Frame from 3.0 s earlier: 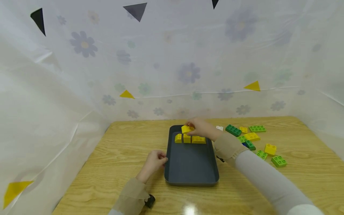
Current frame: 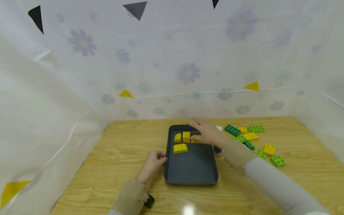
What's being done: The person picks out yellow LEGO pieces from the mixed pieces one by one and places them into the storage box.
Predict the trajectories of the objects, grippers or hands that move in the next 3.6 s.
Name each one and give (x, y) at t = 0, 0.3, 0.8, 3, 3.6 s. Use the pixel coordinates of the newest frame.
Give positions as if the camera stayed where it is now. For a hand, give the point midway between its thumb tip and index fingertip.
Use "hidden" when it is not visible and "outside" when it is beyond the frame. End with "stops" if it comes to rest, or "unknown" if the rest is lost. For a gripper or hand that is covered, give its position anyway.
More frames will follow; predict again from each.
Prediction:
yellow square LEGO brick: (269, 149) (269, 149) hidden hidden (236, 130)
right hand: (191, 130) (206, 127) (239, 127) unknown

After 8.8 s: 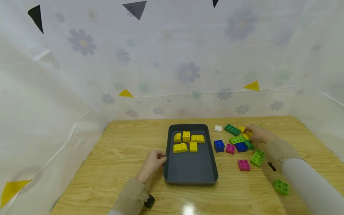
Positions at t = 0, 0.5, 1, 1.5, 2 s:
yellow curved LEGO brick: (248, 136) (248, 137) (249, 135) (247, 129) (233, 121)
right hand: (248, 137) (249, 139) (250, 136) (249, 130) (233, 122)

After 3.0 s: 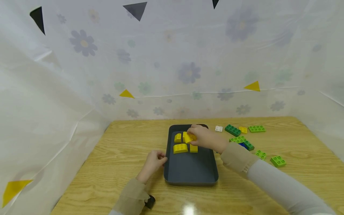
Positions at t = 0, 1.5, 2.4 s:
yellow curved LEGO brick: (189, 137) (176, 161) (181, 161)
right hand: (190, 140) (177, 163) (175, 146)

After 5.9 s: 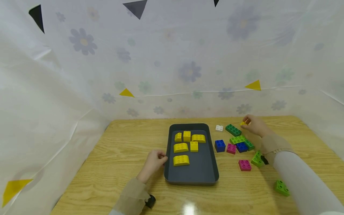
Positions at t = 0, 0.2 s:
right hand: (243, 125) (239, 120)

